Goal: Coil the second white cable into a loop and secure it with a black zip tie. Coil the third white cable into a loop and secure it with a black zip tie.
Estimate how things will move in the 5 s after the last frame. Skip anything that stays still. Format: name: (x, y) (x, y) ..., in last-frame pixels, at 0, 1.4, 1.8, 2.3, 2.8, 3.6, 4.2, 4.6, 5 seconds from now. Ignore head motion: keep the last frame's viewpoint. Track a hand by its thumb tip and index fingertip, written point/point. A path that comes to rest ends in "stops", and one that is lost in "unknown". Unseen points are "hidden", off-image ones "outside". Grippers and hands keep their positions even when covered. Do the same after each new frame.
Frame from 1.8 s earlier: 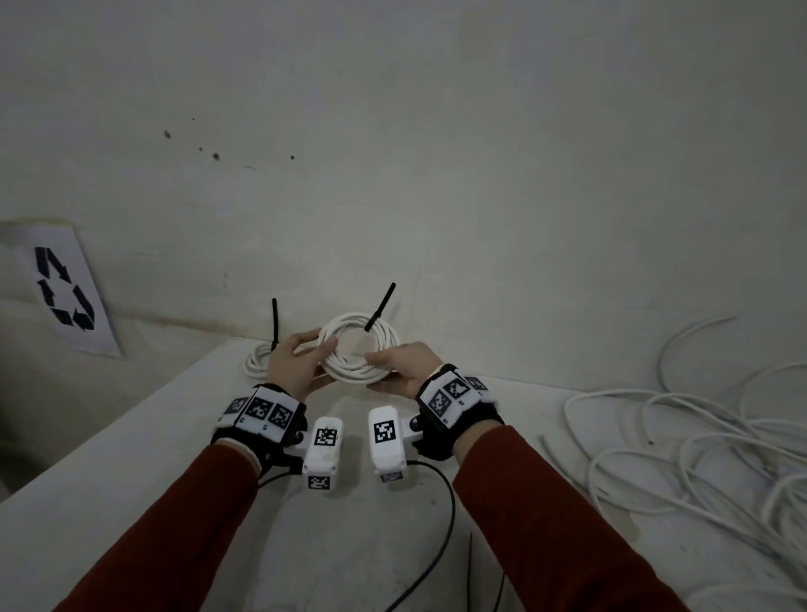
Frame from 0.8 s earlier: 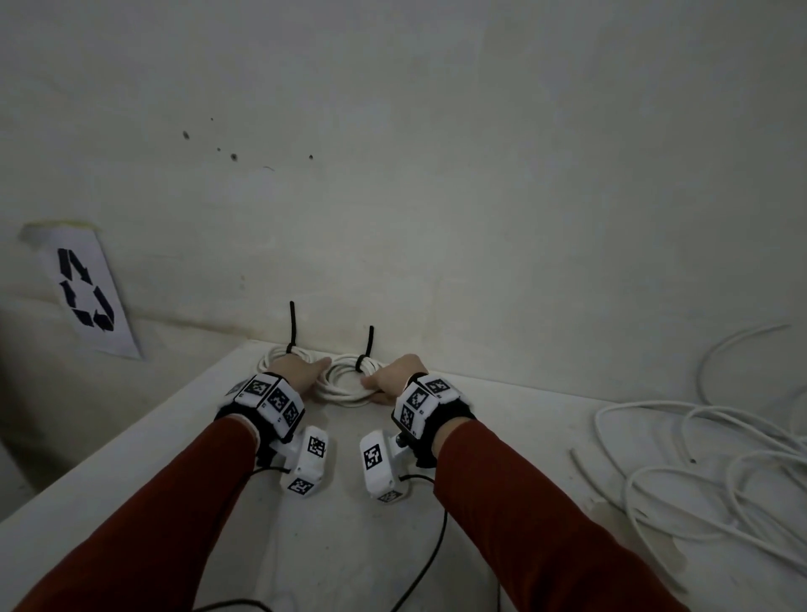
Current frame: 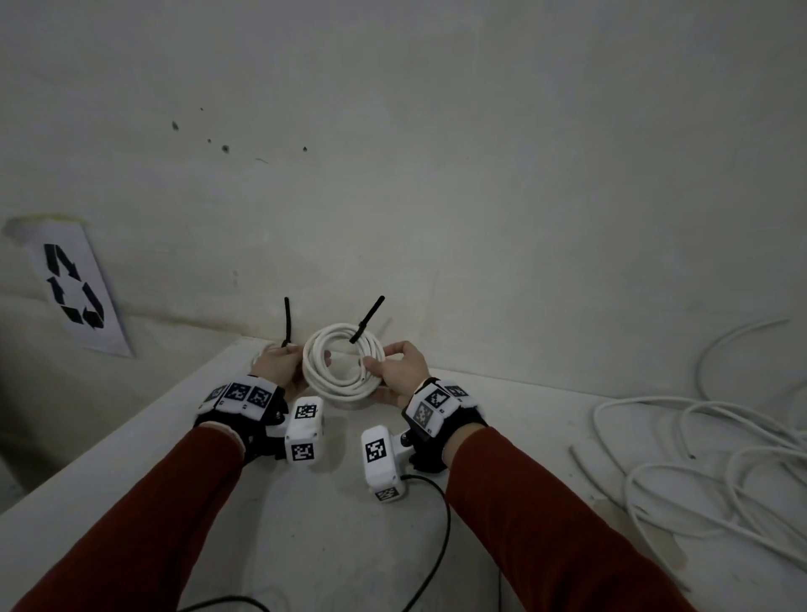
white cable coil with black zip tie: (343, 362) (334, 364) (331, 369) (332, 368) (331, 368) (331, 371) (333, 382) stops
left hand: (308, 357)/(315, 353) (322, 352)/(305, 375) (336, 382)/(315, 366) (334, 395)/(308, 362) (338, 401)/(302, 360) (332, 383)/(297, 352) (504, 352)/(508, 350) (745, 514)/(736, 486) outside
right hand: (364, 361)/(381, 357) (337, 369)/(351, 370) (323, 376)/(352, 378) (348, 382)/(363, 382) (344, 391)/(361, 386) (349, 403)/(369, 375) (563, 399)/(561, 389) outside outside

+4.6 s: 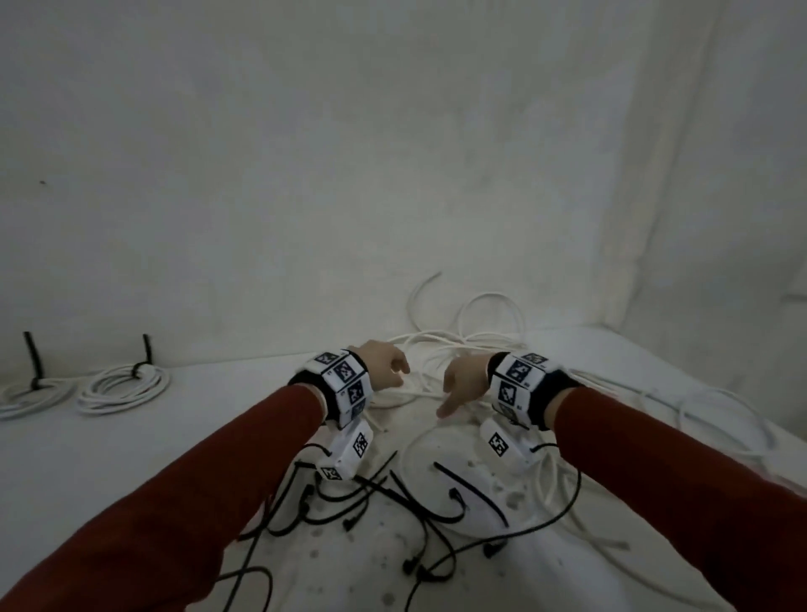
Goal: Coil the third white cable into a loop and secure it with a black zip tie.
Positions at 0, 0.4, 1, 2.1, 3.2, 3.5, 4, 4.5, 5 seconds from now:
short white cable: hidden (448, 357) (430, 178) (391, 143) (438, 186) (484, 151) (512, 105) (462, 193) (382, 288)
left hand: (404, 378)/(407, 367) (439, 379)/(441, 348) (375, 182)/(386, 202) (283, 216)/(295, 234) (393, 137)/(390, 149) (404, 137)/(422, 130) (358, 217)/(384, 191) (380, 272)/(387, 257) (350, 247)/(367, 251)
right hand: (435, 407)/(450, 386) (454, 365)/(461, 375) (476, 238)/(485, 271) (561, 70)/(550, 50) (477, 175)/(513, 241) (541, 107)/(544, 179) (622, 72)/(621, 45) (450, 157)/(435, 174) (378, 216)/(405, 309)

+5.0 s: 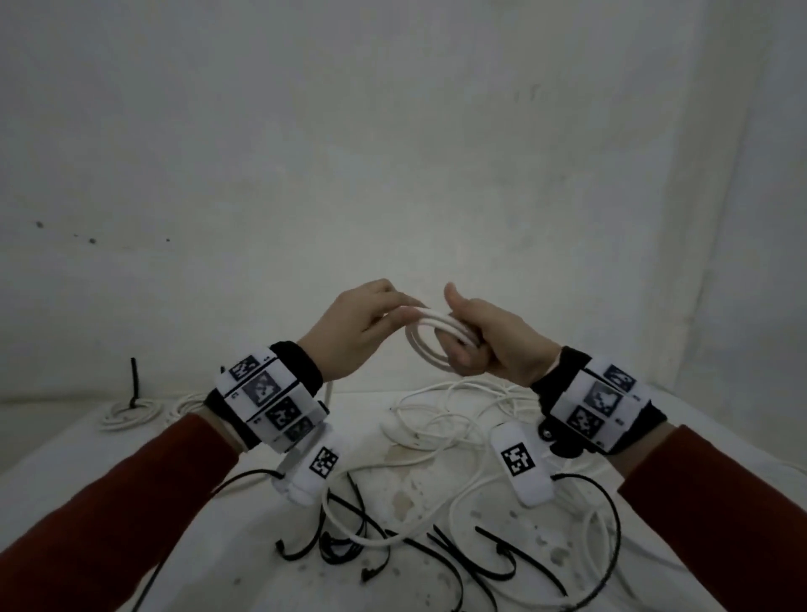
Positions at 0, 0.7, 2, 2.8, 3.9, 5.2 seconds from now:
short white cable: (441, 338) (417, 316) (487, 297) (416, 351) (449, 355) (423, 374)
left hand: (418, 303)/(429, 306) (407, 253)/(405, 295) (360, 351)/(393, 347) (363, 324)/(394, 335) (410, 356)/(418, 342) (432, 363)/(402, 353)
right hand: (442, 280)/(462, 357) (436, 260)/(437, 306) (469, 286)/(462, 302) (449, 292)/(454, 362) (474, 304)/(488, 340) (417, 333)/(407, 378)

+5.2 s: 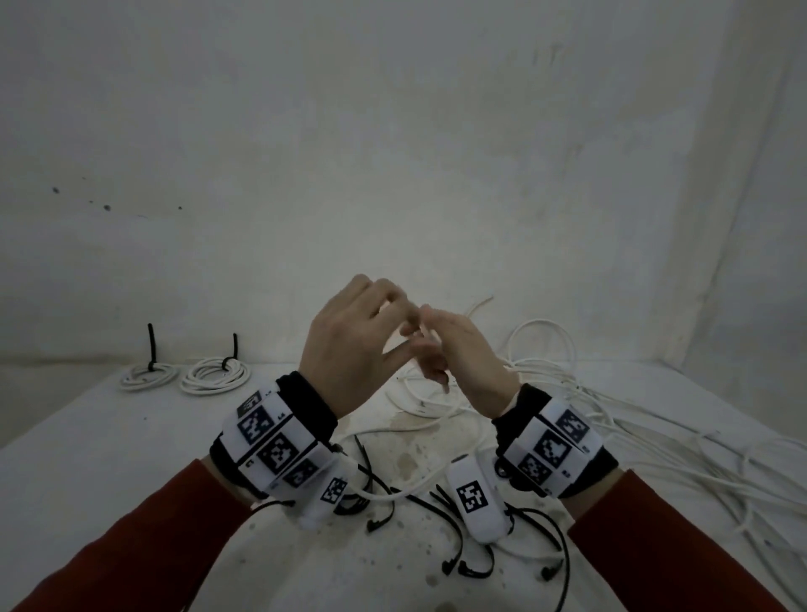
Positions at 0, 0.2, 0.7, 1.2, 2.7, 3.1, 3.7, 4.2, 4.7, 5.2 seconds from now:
short white cable: (429, 338) (420, 354) (422, 382) (397, 377) (343, 430) (340, 433) (354, 415) (381, 435) (388, 422) (399, 411)
black zip tie: hidden hidden hidden hidden (381, 503) (369, 506) (385, 445) (373, 376) (393, 361) (404, 356)
left hand: (438, 326)/(409, 317) (414, 305)/(409, 286) (418, 342)/(423, 334) (376, 326)/(380, 345) (329, 396)/(335, 398) (323, 398)/(330, 404) (343, 382)/(352, 369) (381, 392)/(384, 363) (397, 381)/(405, 374) (405, 374)/(414, 361)
right hand: (424, 298)/(413, 342) (453, 282)/(423, 349) (450, 295)/(452, 312) (421, 325)/(423, 330) (409, 480)/(409, 482) (368, 530)/(378, 517) (396, 421)/(400, 434) (392, 400)/(393, 392) (393, 358)/(394, 358) (424, 348)/(429, 347)

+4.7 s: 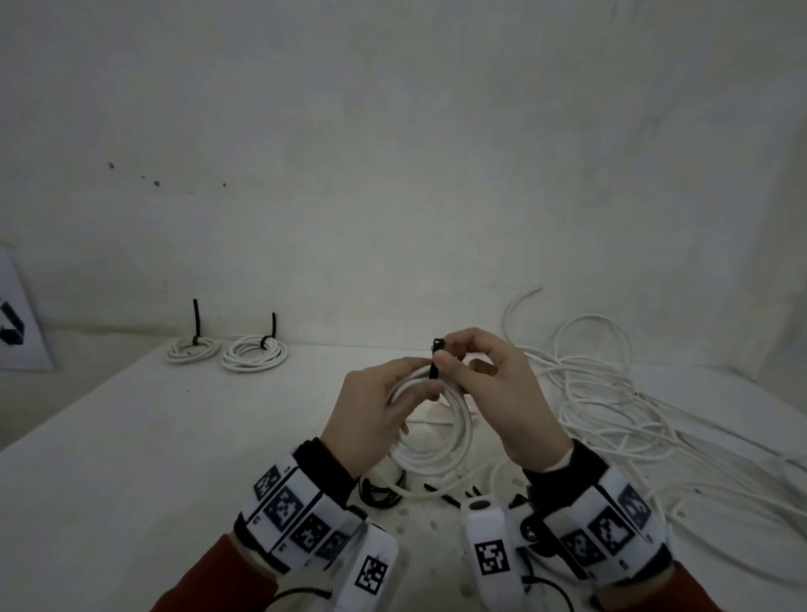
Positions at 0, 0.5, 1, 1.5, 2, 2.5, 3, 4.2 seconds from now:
short white cable: (429, 423) (440, 412) (437, 411) (437, 415) (427, 416) (421, 423) (417, 421) (413, 401)
black zip tie: (436, 357) (448, 351) (449, 350) (455, 358) (449, 362) (449, 374) stops
left hand: (440, 378)/(448, 371) (449, 372)/(459, 358) (450, 374)/(452, 358) (454, 382)/(453, 368) (449, 383)/(449, 371) (451, 392)/(453, 379) (445, 390)/(448, 377) (437, 388)/(434, 370)
right hand: (435, 353)/(437, 353) (469, 343)/(474, 341) (472, 342)/(482, 333) (469, 352)/(472, 347) (472, 355)/(465, 356) (450, 349)/(456, 357) (455, 348)/(453, 351) (449, 358)/(440, 376)

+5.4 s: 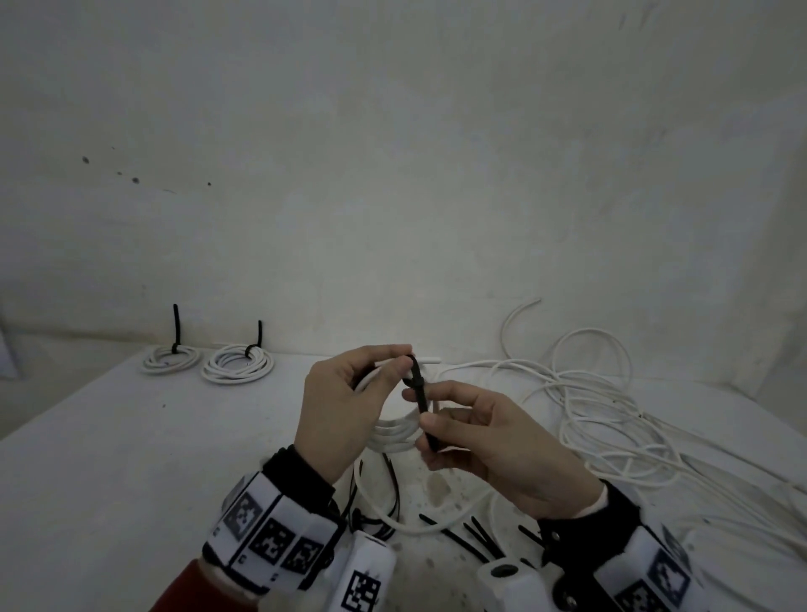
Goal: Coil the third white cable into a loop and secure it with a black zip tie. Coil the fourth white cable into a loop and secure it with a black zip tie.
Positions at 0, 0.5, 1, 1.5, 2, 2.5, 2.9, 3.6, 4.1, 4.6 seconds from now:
short white cable: (397, 414) (411, 416) (407, 386) (412, 367) (397, 397) (342, 375) (297, 366) (290, 368) stops
black zip tie: (421, 396) (434, 384) (434, 401) (432, 388) (412, 375) (342, 344) (296, 343) stops
loose white cable: hidden hidden hidden hidden hidden hidden hidden hidden (455, 430) (465, 377)
left hand: (403, 360)/(411, 350) (420, 372)/(432, 360) (411, 370)/(408, 398) (419, 390)/(412, 392) (369, 339)/(393, 377) (319, 388)/(325, 379) (285, 379)/(281, 385) (354, 368)/(353, 371) (417, 445)/(411, 433) (444, 373)/(434, 381)
right hand: (421, 415)/(402, 401) (442, 374)/(406, 398) (435, 378)/(406, 398) (439, 383)/(410, 400) (449, 380)/(443, 386) (353, 376)/(367, 369) (312, 365)/(313, 377) (384, 356)/(382, 362) (485, 460)/(478, 429) (495, 364)/(490, 369)

